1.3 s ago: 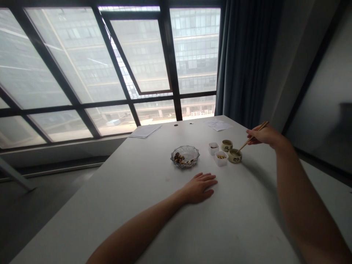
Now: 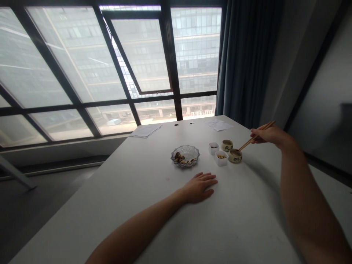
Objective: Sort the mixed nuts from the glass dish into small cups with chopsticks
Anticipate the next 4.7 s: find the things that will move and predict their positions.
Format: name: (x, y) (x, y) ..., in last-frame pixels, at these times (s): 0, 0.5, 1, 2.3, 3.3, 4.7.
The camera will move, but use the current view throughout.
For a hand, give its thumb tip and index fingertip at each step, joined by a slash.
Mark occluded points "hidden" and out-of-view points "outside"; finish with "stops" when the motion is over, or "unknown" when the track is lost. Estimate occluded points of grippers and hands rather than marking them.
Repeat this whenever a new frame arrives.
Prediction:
pair of wooden chopsticks: (256, 136) (255, 138) (250, 131) (198, 155) (263, 130) (197, 156)
right hand: (250, 133)/(251, 135) (248, 133)/(250, 134) (243, 125)/(245, 129) (197, 150)/(197, 156) (258, 120)/(259, 127) (196, 151)/(196, 157)

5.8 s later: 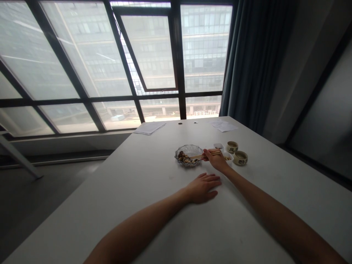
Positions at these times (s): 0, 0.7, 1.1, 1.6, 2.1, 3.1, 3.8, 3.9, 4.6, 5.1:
pair of wooden chopsticks: (205, 155) (241, 133) (264, 139) (254, 140) (251, 132) (202, 156) (232, 136) (241, 133) (248, 134) (208, 148)
right hand: (204, 149)/(203, 155) (238, 124)/(237, 131) (258, 132)/(259, 136) (248, 134)/(250, 137) (244, 125)/(246, 130) (200, 151)/(200, 157) (229, 129)/(228, 135) (238, 126)/(237, 132) (245, 126)/(244, 132) (205, 146)/(204, 151)

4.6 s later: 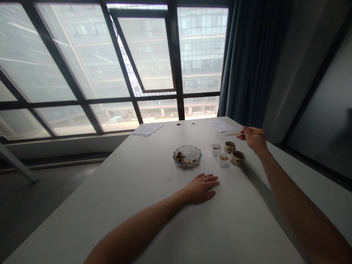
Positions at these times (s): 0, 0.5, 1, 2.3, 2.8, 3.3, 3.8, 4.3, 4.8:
pair of wooden chopsticks: (245, 133) (206, 149) (196, 157) (196, 156) (206, 146) (244, 139) (235, 136) (200, 155) (201, 155)
pale nut: hidden hidden hidden hidden (189, 148) (224, 151) hidden hidden hidden
right hand: (242, 126)/(242, 132) (203, 146)/(202, 151) (194, 156)/(193, 160) (194, 155)/(194, 158) (202, 143)/(202, 147) (237, 134)/(239, 136) (226, 131)/(229, 135) (196, 153)/(198, 158) (198, 149)/(198, 156)

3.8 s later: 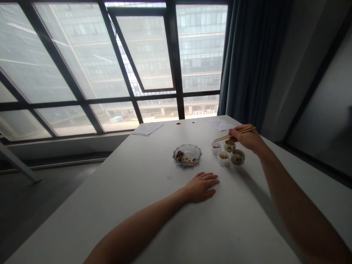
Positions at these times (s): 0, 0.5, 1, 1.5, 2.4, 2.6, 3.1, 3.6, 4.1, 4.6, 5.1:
pair of wooden chopsticks: (234, 134) (200, 154) (200, 154) (205, 150) (205, 150) (219, 137) (247, 133) (228, 134) (198, 144) (190, 144) (200, 145)
right hand: (226, 130)/(229, 134) (196, 152)/(198, 156) (198, 148)/(198, 155) (201, 145)/(204, 151) (202, 145)/(203, 151) (215, 131)/(215, 137) (243, 125)/(244, 130) (225, 125)/(225, 132) (191, 142)/(195, 144) (183, 146)/(187, 148) (191, 144)/(195, 147)

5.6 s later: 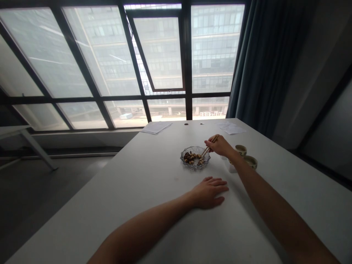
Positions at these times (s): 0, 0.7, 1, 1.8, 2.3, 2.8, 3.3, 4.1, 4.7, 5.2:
pair of wooden chopsticks: (208, 149) (206, 151) (207, 152) (236, 134) (263, 144) (246, 135) (212, 152) (211, 151) (278, 132) (271, 142)
right hand: (203, 142)/(207, 148) (201, 145)/(204, 152) (202, 146)/(205, 153) (234, 123)/(231, 134) (256, 134)/(260, 140) (240, 125)/(241, 133) (205, 148)/(207, 154) (208, 142)/(209, 151) (277, 120)/(274, 128) (263, 132)/(267, 136)

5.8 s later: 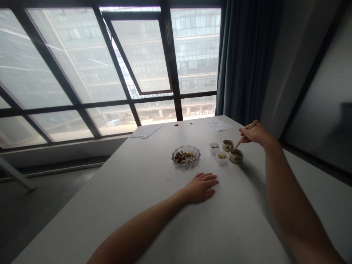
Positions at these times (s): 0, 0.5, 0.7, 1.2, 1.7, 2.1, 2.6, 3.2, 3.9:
pair of wooden chopsticks: (245, 136) (245, 137) (253, 138) (254, 130) (200, 151) (198, 154) (198, 153) (197, 154) (196, 155)
right hand: (235, 130)/(241, 131) (238, 130)/(241, 133) (245, 131)/(247, 134) (249, 121)/(249, 126) (193, 145)/(196, 152) (192, 148)/(197, 155) (193, 146)/(196, 154) (192, 150)/(196, 156) (191, 150)/(196, 156)

